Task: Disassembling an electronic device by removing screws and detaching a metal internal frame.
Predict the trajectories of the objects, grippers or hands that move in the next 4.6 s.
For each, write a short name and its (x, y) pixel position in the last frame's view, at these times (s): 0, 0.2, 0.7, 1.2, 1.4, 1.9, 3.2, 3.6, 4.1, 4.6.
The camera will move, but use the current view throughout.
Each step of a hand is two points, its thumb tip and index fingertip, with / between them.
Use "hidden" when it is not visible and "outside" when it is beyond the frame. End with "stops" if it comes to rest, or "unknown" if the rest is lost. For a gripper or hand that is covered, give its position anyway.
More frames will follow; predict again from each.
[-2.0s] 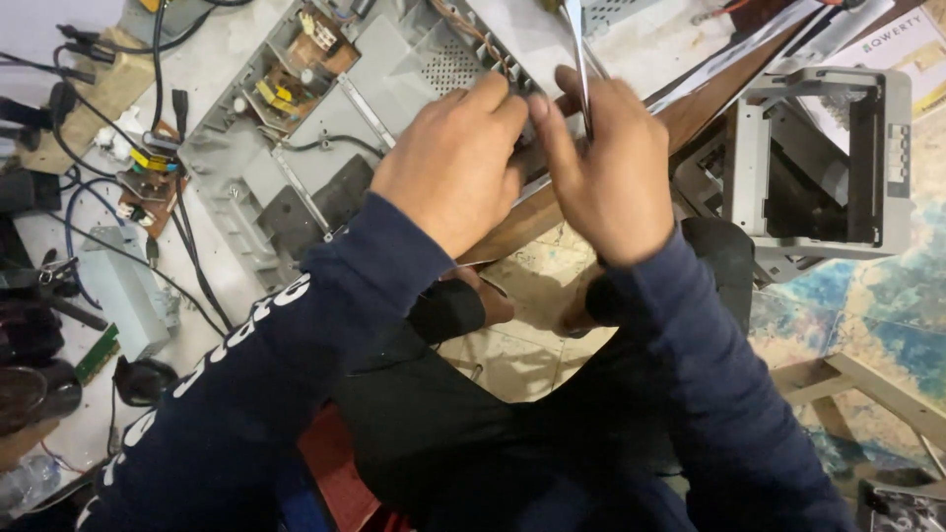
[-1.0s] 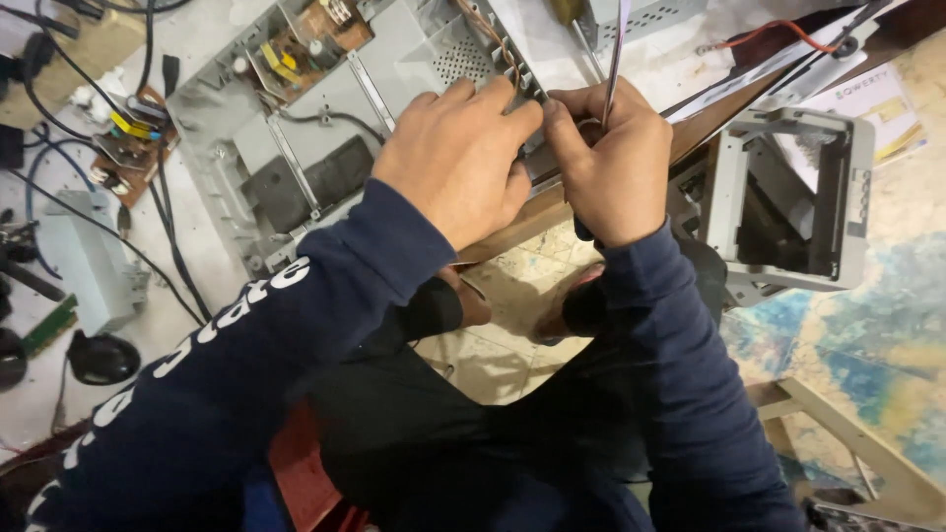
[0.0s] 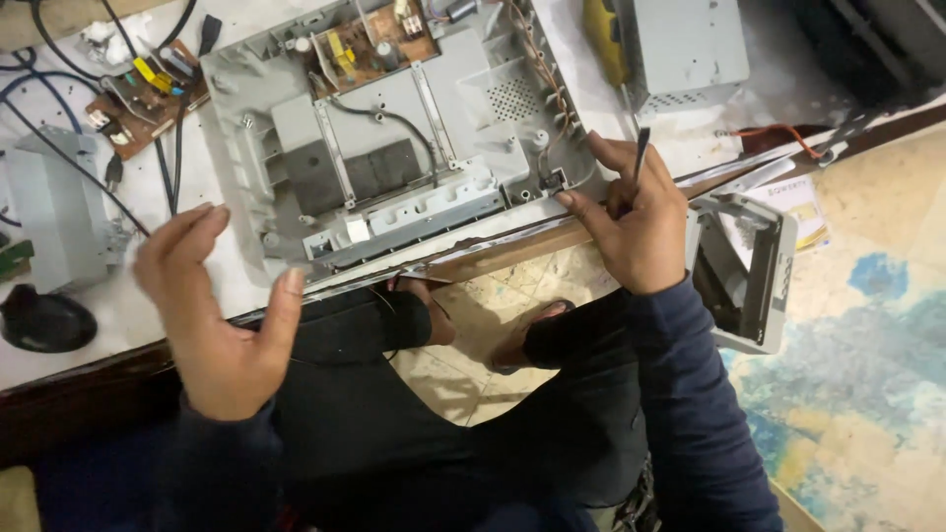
gray plastic device chassis with circuit boards: (396, 130) (386, 117) (367, 127) (364, 123) stops
blue-handled screwdriver: (637, 170) (633, 171) (620, 188) (621, 193) stops
left hand: (298, 269)/(231, 219) (339, 285)/(260, 203) (360, 283)/(279, 207) stops
right hand: (563, 193)/(592, 138) (556, 195)/(588, 146) (549, 193)/(583, 144) (552, 191)/(581, 149) (549, 195)/(582, 150) (547, 195)/(580, 151) (548, 197)/(581, 155) (545, 196)/(581, 171) (550, 196)/(581, 160) (547, 197)/(580, 153)

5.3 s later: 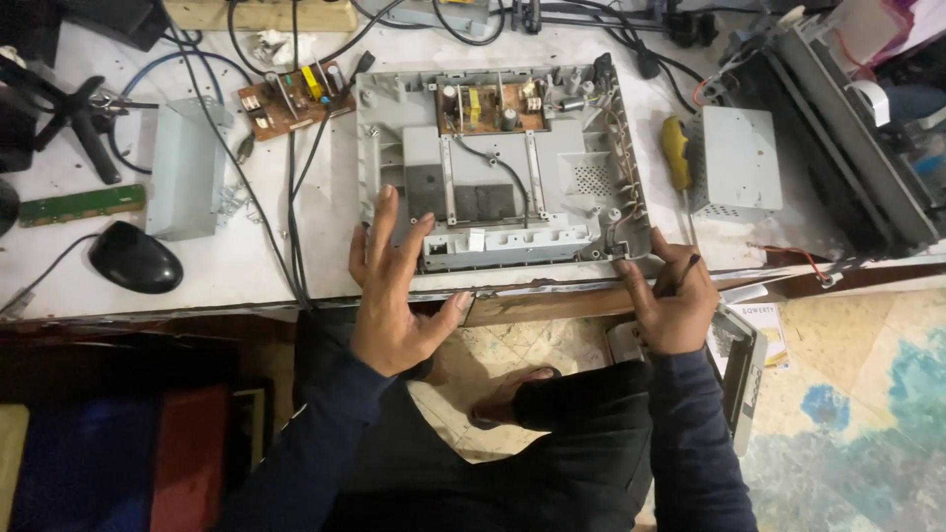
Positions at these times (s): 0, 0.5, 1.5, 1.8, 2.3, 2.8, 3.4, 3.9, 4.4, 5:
left hand: (465, 295)/(434, 222) (470, 295)/(432, 221) (460, 294)/(431, 222) (462, 292)/(431, 220) (461, 295)/(428, 220) (462, 294)/(430, 220) (464, 290)/(435, 221) (466, 294)/(435, 223) (464, 307)/(420, 215) (541, 463)/(511, 402)

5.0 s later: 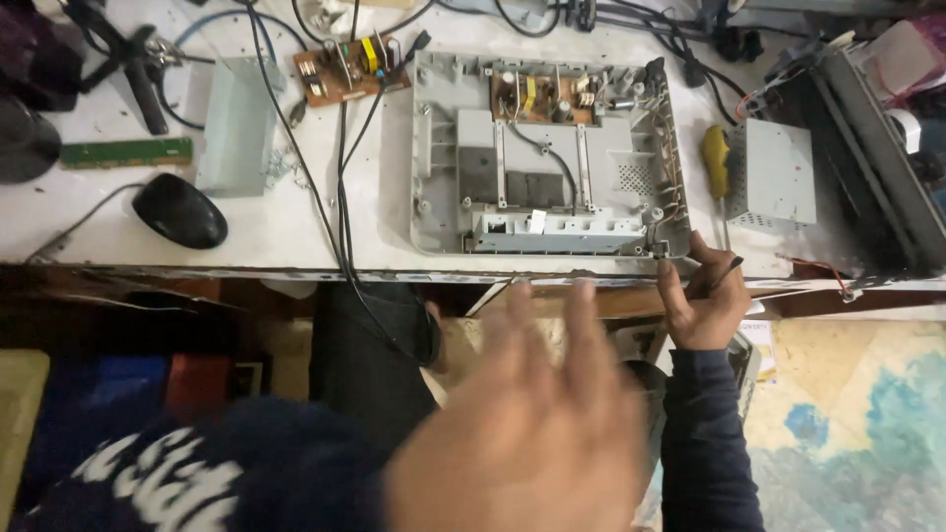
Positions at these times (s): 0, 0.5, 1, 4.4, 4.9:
left hand: (629, 425)/(594, 368) (709, 465)/(627, 406) (554, 463)/(544, 437) unknown
right hand: (663, 263)/(693, 241) (661, 261)/(685, 240) (613, 333)/(670, 265) (694, 243)/(695, 231) (696, 244)/(698, 230)

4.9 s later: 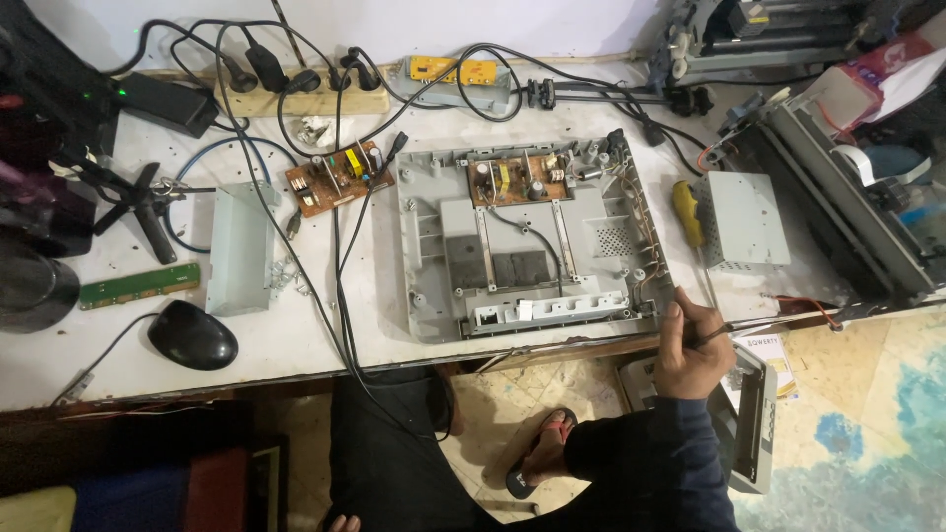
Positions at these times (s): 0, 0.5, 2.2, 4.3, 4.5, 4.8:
blue-handled screwdriver: (712, 335) (708, 338) (709, 333) (695, 333) stops
right hand: (680, 300)/(680, 287) (678, 306)/(681, 295) (678, 301)/(683, 287) (648, 316)/(682, 289) stops

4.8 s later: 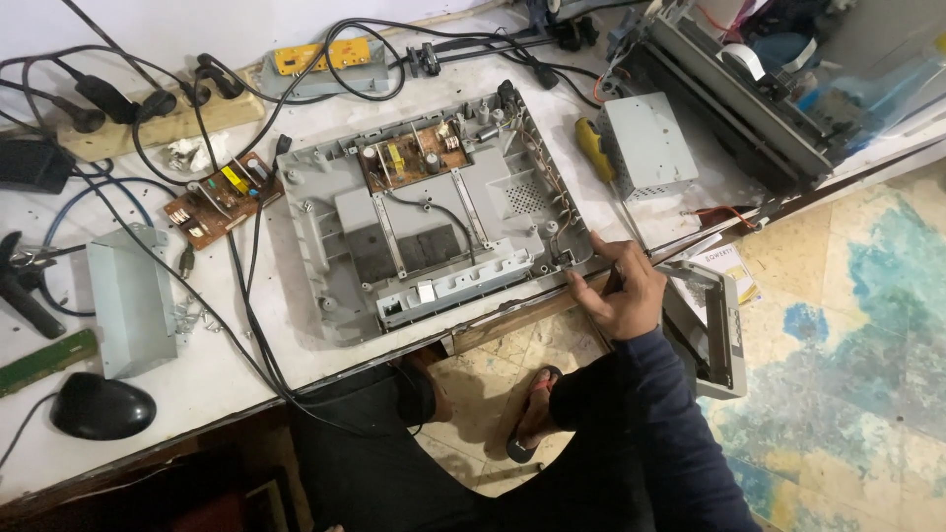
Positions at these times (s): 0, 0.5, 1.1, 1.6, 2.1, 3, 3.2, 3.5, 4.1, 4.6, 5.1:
gray plastic device chassis with circuit boards: (435, 220) (438, 223) (433, 208) (436, 211) (434, 232) (420, 274) (423, 294) (433, 325) (459, 346) (471, 351) (491, 333)
blue-handled screwdriver: (615, 275) (596, 298) (583, 360) (615, 397) (656, 367) (714, 317) (800, 296) (559, 172) (488, 222) stops
yellow-handled screwdriver: (597, 160) (597, 160) (597, 160) (597, 160) (597, 160) (597, 160) (597, 160) hidden hidden hidden (878, 347)
right hand: (569, 271)/(593, 235) (569, 274)/(596, 240) (569, 269)/(590, 246) (565, 269)/(593, 239) (590, 258)/(605, 234) (579, 224)/(579, 211) (593, 179)/(595, 183) (529, 136)/(528, 121) (574, 131)/(579, 119) (585, 116)/(593, 112) (885, 358)/(869, 362)

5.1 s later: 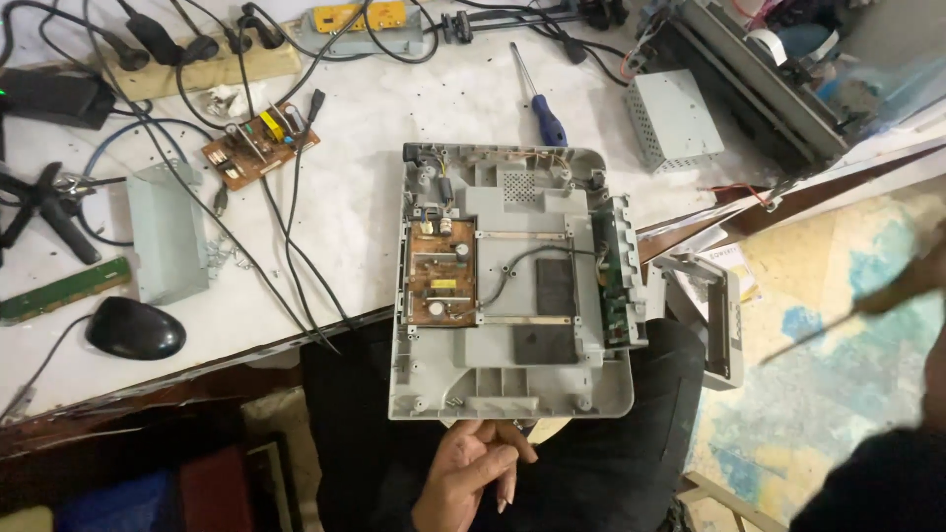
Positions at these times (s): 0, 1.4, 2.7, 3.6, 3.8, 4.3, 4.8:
gray plastic device chassis with circuit boards: (511, 281) (476, 222) (491, 199) stops
yellow-handled screwdriver: (879, 300) (645, 288) (515, 149) (472, 128) (472, 127) (454, 134) (451, 131)
left hand: (510, 451)/(503, 442) (453, 313)/(467, 325) (466, 227)/(470, 181) (460, 182)/(469, 168) (461, 181)/(470, 169) (465, 188)/(442, 123) (489, 145)/(430, 152)
right hand: (885, 306)/(871, 312) (618, 212)/(621, 227) (472, 179)/(509, 106) (440, 153)/(457, 84) (441, 153)/(456, 86) (430, 152)/(422, 98) (462, 115)/(424, 57)

